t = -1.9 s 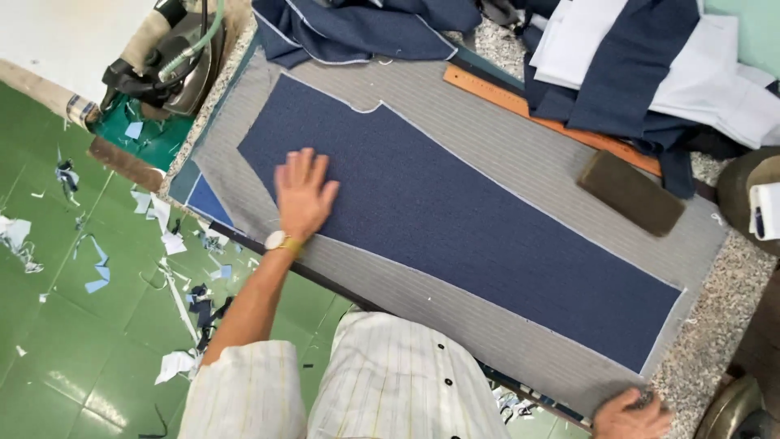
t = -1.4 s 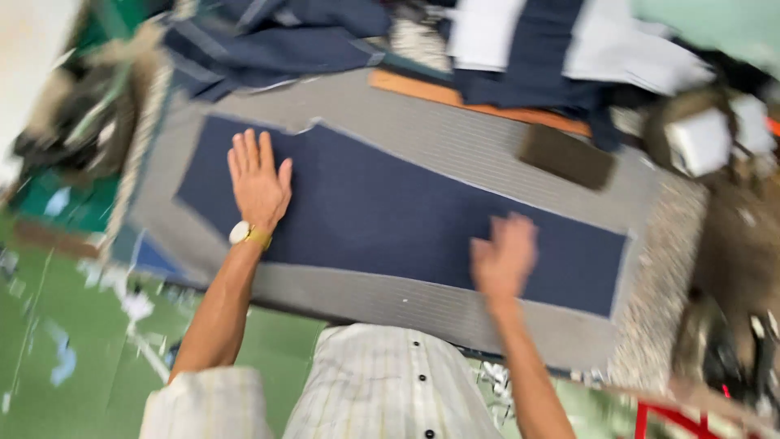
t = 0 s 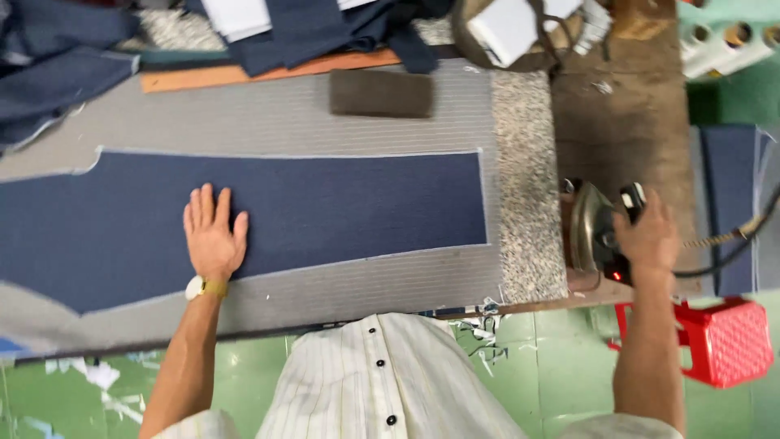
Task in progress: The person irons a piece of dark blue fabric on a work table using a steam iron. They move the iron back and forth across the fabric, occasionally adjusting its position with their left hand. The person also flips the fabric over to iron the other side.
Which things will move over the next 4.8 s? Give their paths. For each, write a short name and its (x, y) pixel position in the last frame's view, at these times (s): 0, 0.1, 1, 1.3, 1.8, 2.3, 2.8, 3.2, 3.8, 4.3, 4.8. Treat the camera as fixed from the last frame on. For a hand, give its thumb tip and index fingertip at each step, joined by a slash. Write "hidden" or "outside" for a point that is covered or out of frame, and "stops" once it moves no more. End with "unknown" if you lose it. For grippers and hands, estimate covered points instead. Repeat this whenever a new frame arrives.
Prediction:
steam iron with black handle and red indicator light: (606, 234) (602, 237) (405, 261) (196, 262) (211, 208) (437, 181) (179, 244) (202, 276) (457, 227) (250, 264) outside
left hand: (244, 214)/(226, 191) (241, 213)/(224, 190) (239, 211)/(218, 186) (142, 219)/(113, 199) (121, 225)/(97, 206) (121, 227)/(96, 208) (124, 225)/(96, 206) (121, 227)/(98, 206) (123, 226)/(99, 206) (131, 230)/(98, 210) (7, 309)/outside
right hand: (617, 214)/(649, 187) (616, 211)/(644, 192) (431, 232)/(472, 219) (215, 267)/(247, 244) (275, 180)/(306, 190) (484, 135)/(506, 160) (251, 227)/(286, 208) (184, 274)/(216, 262) (485, 187)/(505, 200) (336, 217)/(366, 213) (38, 204)/(97, 197)

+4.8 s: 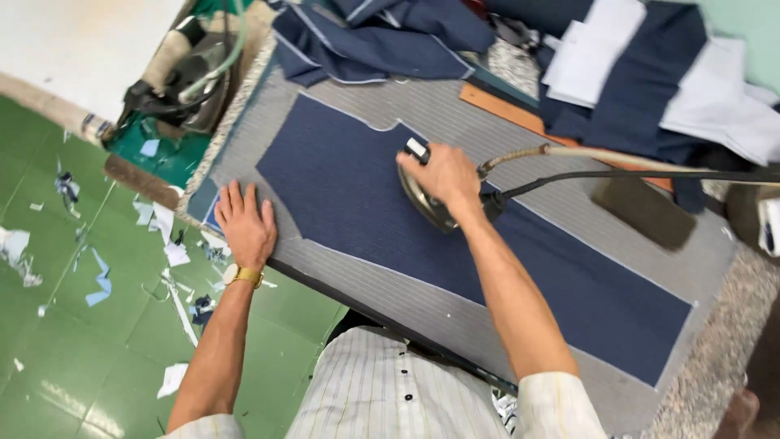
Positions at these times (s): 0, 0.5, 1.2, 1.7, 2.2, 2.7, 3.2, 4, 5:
steam iron with black handle and red indicator light: (435, 189) (405, 153) (459, 274) (662, 356) (593, 337) (403, 241) (376, 147) (612, 294) (522, 293)
right hand: (395, 159)/(423, 174) (369, 123)/(399, 138) (416, 255)/(437, 258) (687, 317)/(688, 345) (590, 299)/(607, 312) (361, 225)/(389, 227) (331, 118)/(361, 132) (622, 253)/(623, 274) (475, 274)/(480, 268)

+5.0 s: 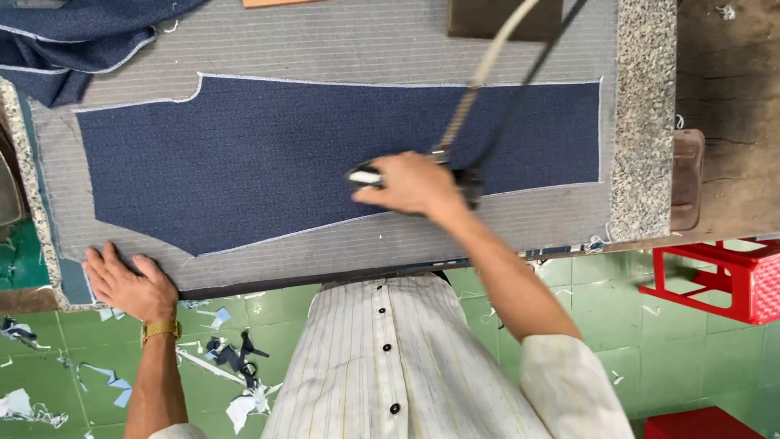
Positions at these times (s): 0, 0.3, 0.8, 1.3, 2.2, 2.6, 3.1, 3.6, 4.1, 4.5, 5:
steam iron with black handle and red indicator light: (414, 185) (308, 207) (400, 184) (594, 139) (423, 167) (327, 166) (352, 165) (490, 135) (606, 124) (511, 148) (257, 152)
left hand: (135, 255)/(106, 243) (135, 255)/(104, 243) (136, 256)/(106, 242) (138, 255)/(107, 241) (134, 256)/(107, 244) (186, 241)/(160, 230) (362, 191)/(346, 179) (298, 196)/(284, 182) (191, 232)/(164, 222) (194, 234)/(165, 224) (146, 261)/(126, 256)
right hand: (356, 197)/(365, 186) (241, 233)/(275, 220) (343, 173)/(366, 181) (594, 93)/(602, 114) (379, 148)/(407, 155) (264, 163)/(297, 158) (286, 165)/(314, 154) (463, 100)/(478, 107) (615, 65)/(626, 97) (490, 106)/(514, 120) (189, 149)/(235, 144)

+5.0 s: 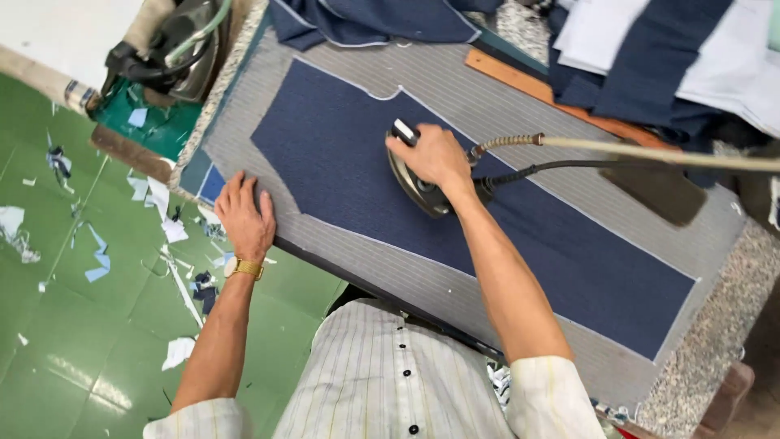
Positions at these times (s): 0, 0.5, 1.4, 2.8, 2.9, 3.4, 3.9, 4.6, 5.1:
steam iron with black handle and red indicator light: (425, 173) (362, 166) (547, 273) (508, 255) (484, 229) (459, 161) (582, 223) (677, 328) (609, 306)
left hand: (266, 192)/(255, 178) (266, 192)/(255, 178) (348, 200)/(338, 183) stops
right hand: (385, 142)/(410, 156) (311, 156)/(338, 156) (519, 246)/(525, 246) (468, 231)/(476, 233) (441, 205)/(453, 210) (428, 124)/(440, 143) (579, 178)/(586, 200) (711, 295)/(703, 319) (605, 268)/(613, 288)

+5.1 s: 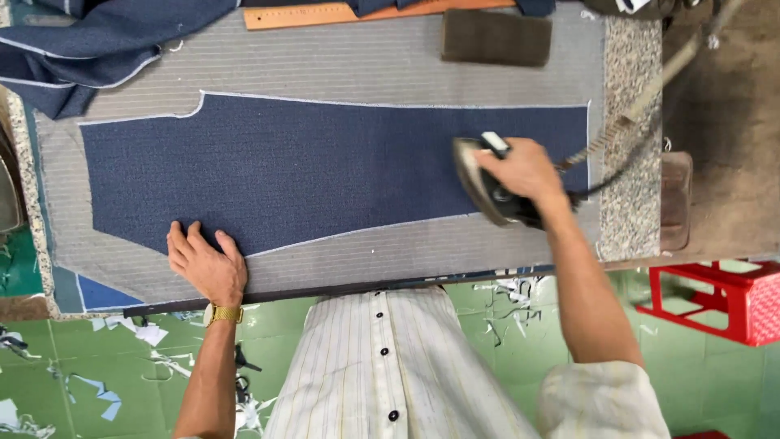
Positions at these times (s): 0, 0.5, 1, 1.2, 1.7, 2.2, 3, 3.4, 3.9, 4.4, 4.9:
steam iron with black handle and red indicator light: (500, 185) (310, 209) (231, 154) (224, 124) (328, 164) (548, 149) (500, 179) (356, 205) (357, 214) (543, 175) (607, 172)
right hand: (475, 154)/(497, 165) (243, 213)/(274, 204) (151, 141)/(202, 136) (153, 99)/(192, 109) (273, 137)/(310, 151) (542, 95)/(559, 122) (472, 153)/(497, 163) (291, 219)/(317, 210) (303, 221)/(324, 214) (528, 132)/(547, 151) (610, 121)/(627, 154)

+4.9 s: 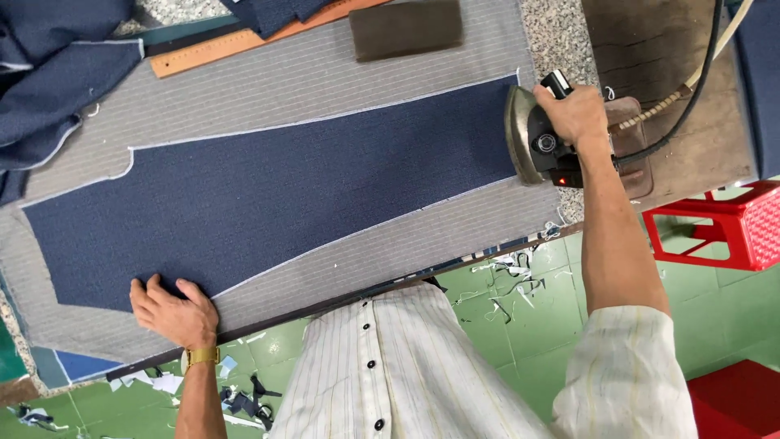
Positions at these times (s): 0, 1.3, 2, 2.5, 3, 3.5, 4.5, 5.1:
steam iron with black handle and red indicator light: (544, 138) (221, 202) (472, 119) (513, 130) (392, 181) (237, 260) (492, 154) (486, 156)
left hand: (178, 281)/(158, 278) (177, 284)/(150, 278) (178, 280)/(152, 276) (171, 285)/(147, 282) (170, 274)/(146, 268) (188, 259)/(171, 246) (201, 259)/(176, 245) (200, 260)/(174, 246)
right hand: (534, 87)/(559, 115) (151, 201)/(187, 191) (454, 70)/(473, 87) (502, 78)/(529, 119) (358, 154)/(388, 155) (182, 273)/(225, 247) (473, 101)/(509, 128) (468, 110)/(492, 130)

